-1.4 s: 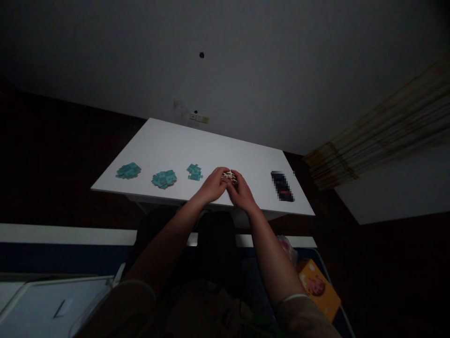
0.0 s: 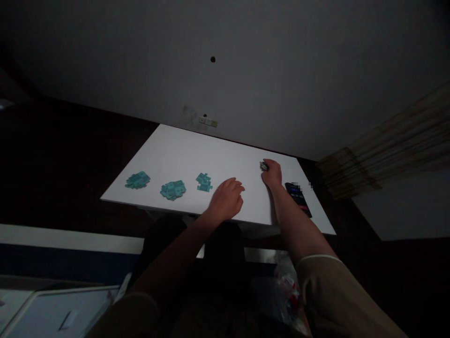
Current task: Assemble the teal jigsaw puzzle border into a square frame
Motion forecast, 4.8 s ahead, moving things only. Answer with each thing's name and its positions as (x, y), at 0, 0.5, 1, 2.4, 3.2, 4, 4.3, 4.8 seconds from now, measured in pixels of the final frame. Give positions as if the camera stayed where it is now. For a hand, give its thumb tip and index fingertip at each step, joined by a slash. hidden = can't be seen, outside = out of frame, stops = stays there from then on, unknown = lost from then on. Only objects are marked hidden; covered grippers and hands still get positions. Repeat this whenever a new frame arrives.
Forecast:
thick stack of teal puzzle pieces: (264, 167) (264, 166) (268, 166) (273, 168) stops
teal puzzle piece: (203, 180) (202, 178) (224, 185) hidden (226, 181) (229, 186) (229, 185) (224, 181)
teal puzzle piece: (205, 187) hidden hidden hidden hidden (234, 185) (234, 184) (239, 184)
left hand: (238, 198)/(246, 195) (224, 188)/(223, 178) (228, 194)/(233, 186) (225, 214)/(232, 209) (229, 179)/(229, 174) (228, 180)/(227, 178) (223, 178)/(226, 176) (224, 184)/(223, 175)
right hand: (262, 171)/(261, 160) (261, 167)/(261, 161) (264, 167)/(266, 159) (236, 192)/(230, 190) (221, 185)/(225, 177) (232, 184)/(234, 186) (234, 182)/(235, 183) (236, 183)/(240, 183)

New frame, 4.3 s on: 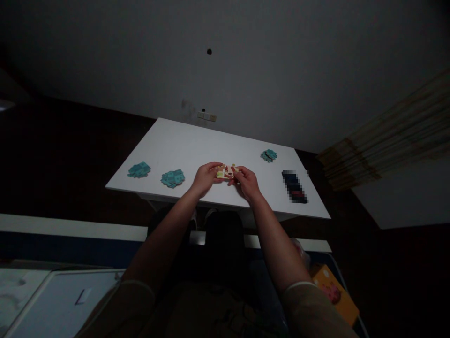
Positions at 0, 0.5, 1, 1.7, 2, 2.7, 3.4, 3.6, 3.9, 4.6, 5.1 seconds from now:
left hand: (221, 168)/(223, 165) (221, 174)/(221, 165) (221, 171)/(220, 166) (225, 173)/(225, 169) (229, 179)/(226, 167) (229, 176)/(226, 175) (230, 170)/(227, 179) (232, 172)/(229, 176) (233, 173)/(226, 175) (228, 176)/(224, 177) (227, 173)/(227, 179)
right hand: (230, 170)/(232, 172) (232, 172)/(237, 172) (236, 168)/(240, 167) (230, 175)/(230, 172) (231, 174)/(233, 174) (227, 175)/(228, 171) (228, 175)/(231, 171) (228, 174)/(232, 171) (229, 174)/(230, 173) (227, 175)/(230, 170) (225, 181)/(221, 172)

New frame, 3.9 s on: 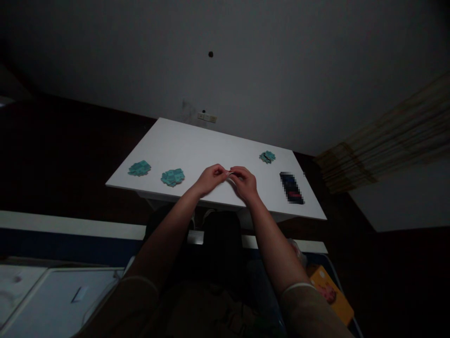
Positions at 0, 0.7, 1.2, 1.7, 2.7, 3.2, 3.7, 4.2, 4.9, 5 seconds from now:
left hand: (232, 174)/(225, 175) (228, 176)/(223, 177) (226, 173)/(226, 180) (222, 172)/(224, 170) (229, 176)/(225, 173) stops

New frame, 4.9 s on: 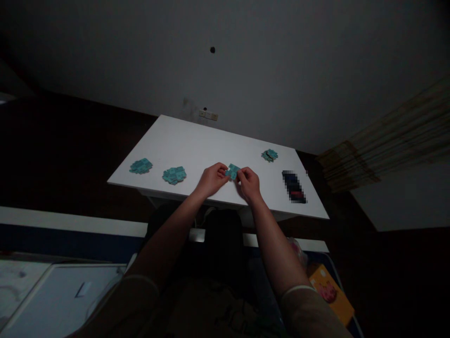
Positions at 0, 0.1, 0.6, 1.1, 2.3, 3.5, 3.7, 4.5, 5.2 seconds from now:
stack of teal puzzle pieces: (174, 175) (174, 175) (174, 175) (174, 175) (181, 178) (213, 163) (217, 148) (221, 150) (217, 147)
teal puzzle piece: (231, 172) (231, 172) (231, 171) (230, 172) hidden hidden hidden hidden (227, 159)
teal puzzle piece: (235, 173) (235, 173) (242, 176) (243, 177) (229, 175) (244, 170) (243, 171) (246, 169) (246, 169)
left hand: (229, 178)/(227, 172) (229, 178)/(227, 172) (230, 178)/(227, 173) (228, 179)/(228, 175) (187, 181)/(191, 170) (223, 158)/(216, 153) (229, 145)/(221, 144) (221, 155)/(227, 146) (220, 153)/(223, 145)
right hand: (236, 168)/(238, 177) (236, 168)/(238, 177) (244, 176)/(243, 172) (243, 181)/(244, 174) (231, 179)/(230, 174) (240, 175)/(235, 172) (237, 174)/(233, 169) (226, 154)/(223, 149) (237, 156)/(227, 153)

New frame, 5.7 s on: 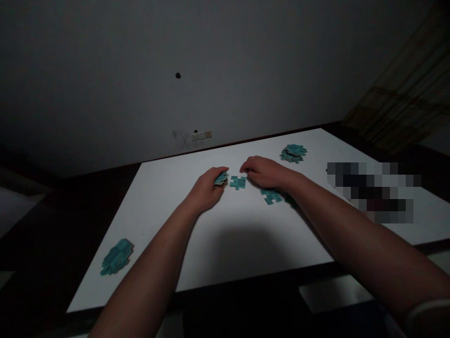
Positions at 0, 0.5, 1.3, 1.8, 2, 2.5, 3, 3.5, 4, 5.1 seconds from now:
stack of teal puzzle pieces: (220, 178) (217, 178) (220, 180) (221, 181) (221, 181) (222, 183) (236, 193) (244, 195) (237, 198) (237, 198)
teal puzzle piece: (238, 182) (237, 182) (248, 179) (242, 177) (238, 171) (236, 168) (220, 174) (220, 174) (211, 178) (198, 209)
left hand: (222, 184)/(230, 170) (218, 183)/(225, 172) (224, 185)/(229, 175) (226, 186)/(229, 176) (227, 186)/(230, 177) (225, 188)/(230, 177) (239, 199)/(245, 189) (252, 207)/(250, 185) (212, 183)/(215, 180) (195, 210)/(200, 205)
right hand: (247, 174)/(238, 175) (244, 187)/(227, 180) (256, 182)/(241, 174) (246, 181)/(240, 174) (238, 174)/(238, 167) (244, 173)/(238, 174) (234, 177)/(225, 178) (243, 171)/(232, 172) (235, 194)/(229, 184) (234, 194)/(234, 190)

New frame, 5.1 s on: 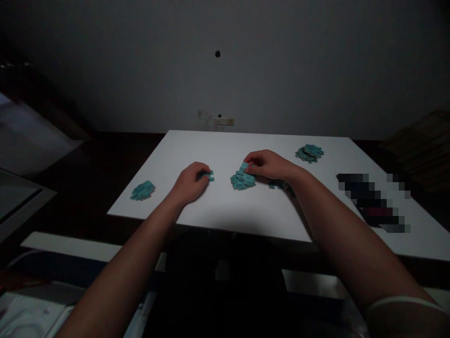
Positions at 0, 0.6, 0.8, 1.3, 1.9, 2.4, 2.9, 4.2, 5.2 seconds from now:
stack of teal puzzle pieces: (243, 181) (243, 181) (243, 181) (243, 181) (247, 187) hidden hidden (246, 177) (224, 151)
teal puzzle piece: (275, 185) (275, 185) (275, 185) (275, 185) (275, 185) (275, 184) (275, 192) (269, 192) (254, 189)
teal puzzle piece: (245, 168) (243, 152) (242, 150) (250, 150) (273, 166) (271, 167) (275, 168) stops
left hand: (205, 177)/(210, 175) (206, 177)/(210, 175) (205, 177)/(209, 174) (214, 176)/(218, 171) (250, 190)/(250, 182) (264, 212)/(262, 207) (262, 216)/(259, 209) (246, 178)/(247, 175) (226, 154)/(229, 153)
right hand: (241, 172)/(242, 170) (242, 155)/(253, 153) (244, 154)/(253, 153) (251, 149)/(252, 139) (279, 169)/(280, 168) (271, 182)/(270, 180) (275, 173)/(271, 165) (271, 193)/(269, 189) (256, 202)/(251, 188)

